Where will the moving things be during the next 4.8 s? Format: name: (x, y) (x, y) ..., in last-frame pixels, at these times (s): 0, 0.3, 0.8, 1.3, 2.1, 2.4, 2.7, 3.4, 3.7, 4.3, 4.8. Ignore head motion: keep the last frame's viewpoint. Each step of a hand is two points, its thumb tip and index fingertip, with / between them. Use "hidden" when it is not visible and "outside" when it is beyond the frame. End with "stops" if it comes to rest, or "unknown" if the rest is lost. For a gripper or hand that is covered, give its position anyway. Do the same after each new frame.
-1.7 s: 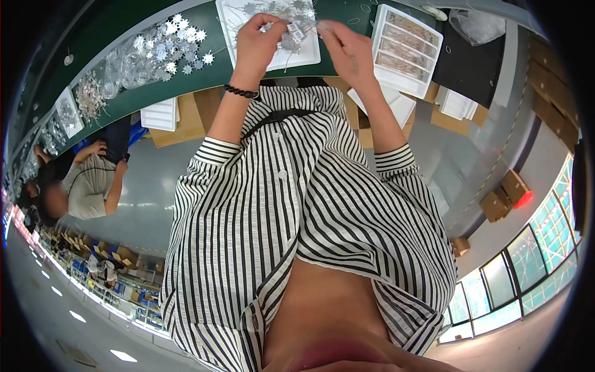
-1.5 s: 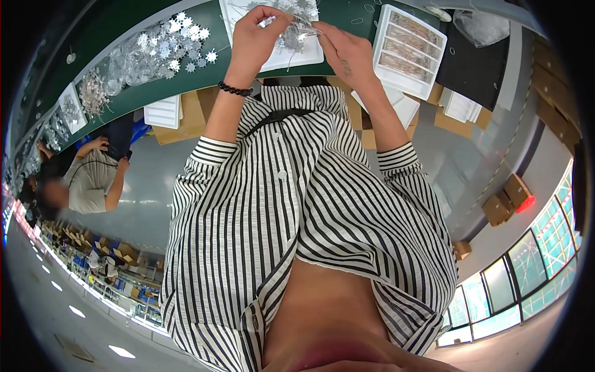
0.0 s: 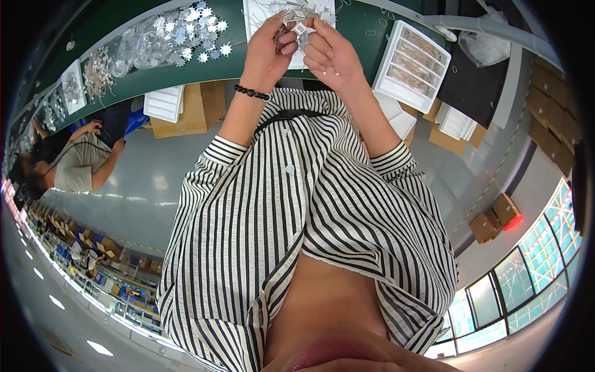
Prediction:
bunch of wires with white connectors: (299, 26) (307, 22) (362, 10) (368, 39) (347, 45) stops
star-shaped LED board: hidden hidden hidden hidden hidden (323, 48) (296, 57) (295, 62) (296, 62) (306, 65) (306, 65)
small bunch of connector wires: hidden hidden hidden hidden hidden hidden hidden hidden hidden (434, 65) (359, 51)
left hand: (279, 16)/(285, 14) (278, 18)/(283, 19) (308, 44)/(311, 45) (298, 50)/(298, 52) (369, 25)/(366, 31) (332, 39)/(335, 40) (298, 51)/(302, 48) (300, 54)/(302, 53) (301, 54)/(303, 52) (312, 57)/(313, 55) (313, 57)/(314, 55)
right hand: (319, 25)/(306, 24) (325, 23)/(312, 22) (359, 28)/(349, 22) (365, 44)/(363, 47) (375, 75)/(370, 72) (364, 64)/(360, 62) (398, 51)/(400, 48) (419, 66)/(420, 61) (419, 63)/(419, 59) (437, 58)/(436, 58) (383, 50)/(386, 45)

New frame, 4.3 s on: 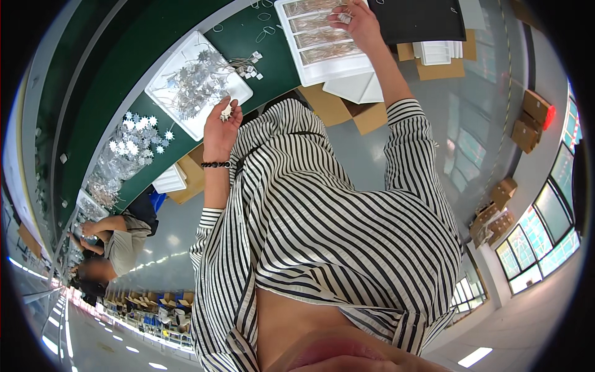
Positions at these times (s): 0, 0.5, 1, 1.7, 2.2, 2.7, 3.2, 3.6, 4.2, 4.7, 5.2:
star-shaped LED board: (226, 113) (225, 113) (225, 116) (226, 113) (227, 113) (223, 120) (226, 118) (228, 119) (223, 108) (158, 132) (140, 170)
small bunch of connector wires: (345, 18) (265, 60) stops
thin wire with white connector: hidden hidden hidden hidden hidden hidden hidden (343, 26) (370, 8) (187, 81) (140, 187)
left hand: (224, 104)/(227, 98) (225, 104)/(228, 98) (223, 108)/(226, 102) (223, 106)/(226, 99) (223, 107)/(226, 100) (221, 111)/(225, 105) (224, 110)/(227, 105) (225, 111)/(228, 105) (213, 110)/(218, 100) (145, 144)/(149, 127) (129, 183)/(129, 168)
right hand: (343, 6)/(342, 7) (285, 42)/(286, 34) (346, 17)/(348, 16) (345, 22)/(344, 22) (328, 27)/(328, 26) (283, 29)/(293, 30) (343, 28)/(347, 25) (346, 22)/(351, 29) (349, 5)/(351, 5) (183, 82)/(179, 86) (146, 186)/(154, 188)

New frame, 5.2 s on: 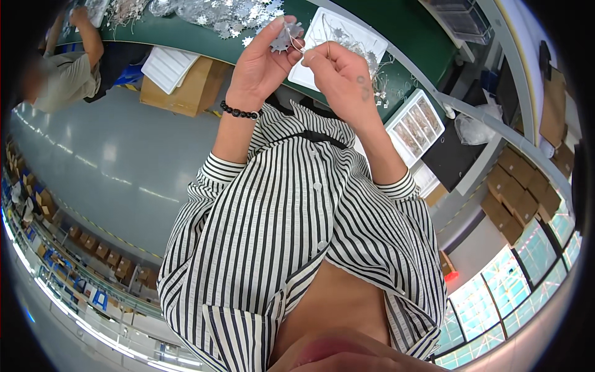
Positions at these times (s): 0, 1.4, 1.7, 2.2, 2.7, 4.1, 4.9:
star-shaped LED board: (288, 35) hidden hidden outside hidden (375, 57) (376, 63)
left hand: (273, 23)/(293, 20) (317, 63)/(318, 62) (358, 51)/(359, 54) outside outside (369, 35)/(391, 51) (379, 46)/(393, 62)
right hand: (314, 58)/(306, 68) (328, 74)/(322, 68) (359, 86)/(356, 87) (400, 113)/(393, 110) (384, 140)/(378, 137) (396, 100)/(388, 103) (396, 102)/(386, 108)

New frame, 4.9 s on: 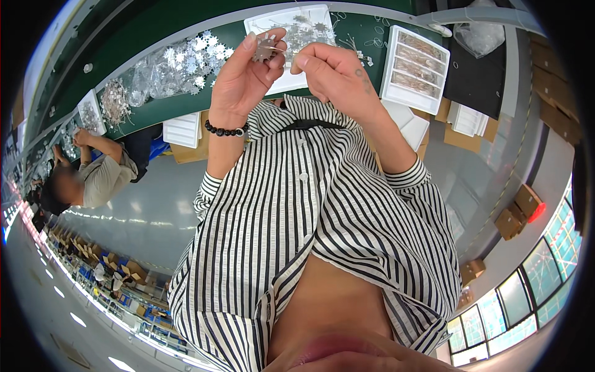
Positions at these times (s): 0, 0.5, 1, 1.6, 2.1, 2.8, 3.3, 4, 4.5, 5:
star-shaped LED board: (264, 48) (286, 47) (290, 66) (313, 73) (329, 73) (329, 73) (329, 73) hidden hidden hidden
star-shaped LED board: hidden hidden hidden (286, 64) (275, 69) (280, 65) (309, 43) (287, 31) (283, 35) (285, 37)
thin wire with white connector: hidden hidden hidden hidden hidden (423, 60) (394, 56) (296, 39) (294, 41) (293, 36)
left hand: (247, 38)/(281, 33) (286, 48)/(300, 41) (286, 52)/(295, 51) (284, 50)/(290, 58) (275, 62)/(283, 61) (278, 57)/(289, 56) (298, 38)/(316, 35) (274, 26)/(297, 17) (270, 32)/(293, 22) (274, 31)/(297, 23)
right hand: (298, 66)/(296, 77) (298, 64)/(298, 76) (294, 79)/(297, 65) (304, 77)/(312, 65) (393, 62)/(397, 60) (422, 58)/(421, 58) (406, 50)/(401, 48) (300, 42)/(297, 46) (298, 45)/(293, 52) (297, 46)/(298, 43)

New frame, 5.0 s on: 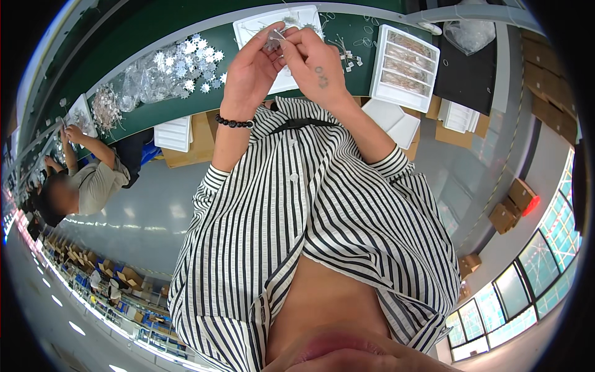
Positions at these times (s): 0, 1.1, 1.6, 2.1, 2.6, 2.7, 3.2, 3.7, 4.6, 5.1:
thin wire with white connector: (282, 39) (286, 44) (281, 48) (275, 50) (288, 51) (294, 52) hidden hidden hidden hidden
thin wire with white connector: hidden hidden hidden hidden hidden hidden hidden hidden (319, 81) (322, 93)
left hand: (262, 34)/(285, 26) (272, 35)/(289, 27) (259, 33)/(278, 30) (266, 36)/(281, 45) (273, 39)/(278, 45) (273, 37)/(278, 44) (287, 23)/(283, 31) (296, 34)/(286, 39) (212, 73)/(197, 68) (227, 62)/(217, 49)
right hand: (285, 49)/(286, 46) (288, 49)/(289, 46) (287, 52)/(285, 51) (285, 56)/(284, 56) (291, 45)/(289, 45) (296, 40)/(292, 42) (331, 41)/(327, 41) (327, 51)/(325, 47) (320, 56)/(322, 51) (331, 95)/(328, 94)

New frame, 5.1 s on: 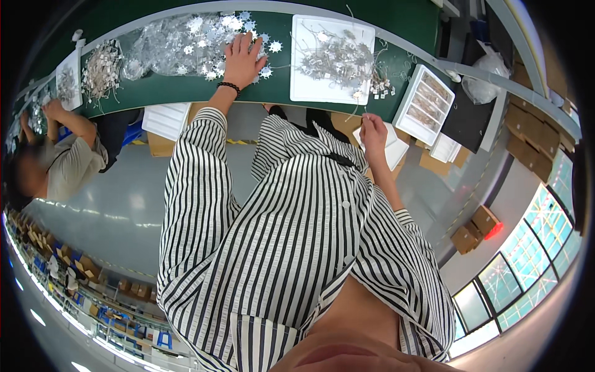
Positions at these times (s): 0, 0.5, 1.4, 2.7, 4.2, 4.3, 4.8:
thin wire with white connector: (358, 113) (358, 112) (253, 73) (234, 84) hidden hidden hidden
star-shaped LED board: hidden hidden (233, 65) (226, 77) (297, 27) outside hidden
left hand: (264, 53)/(259, 36) (249, 18)/(245, 9) (219, 81)/(220, 61) (221, 91)/(221, 78) (308, 20)/(304, 4) outside unknown
right hand: (367, 117)/(363, 116) (367, 115)/(362, 113) (267, 85)/(271, 82) (241, 85)/(241, 80) (344, 76)/(346, 67) (342, 73)/(344, 66) (359, 71)/(371, 62)

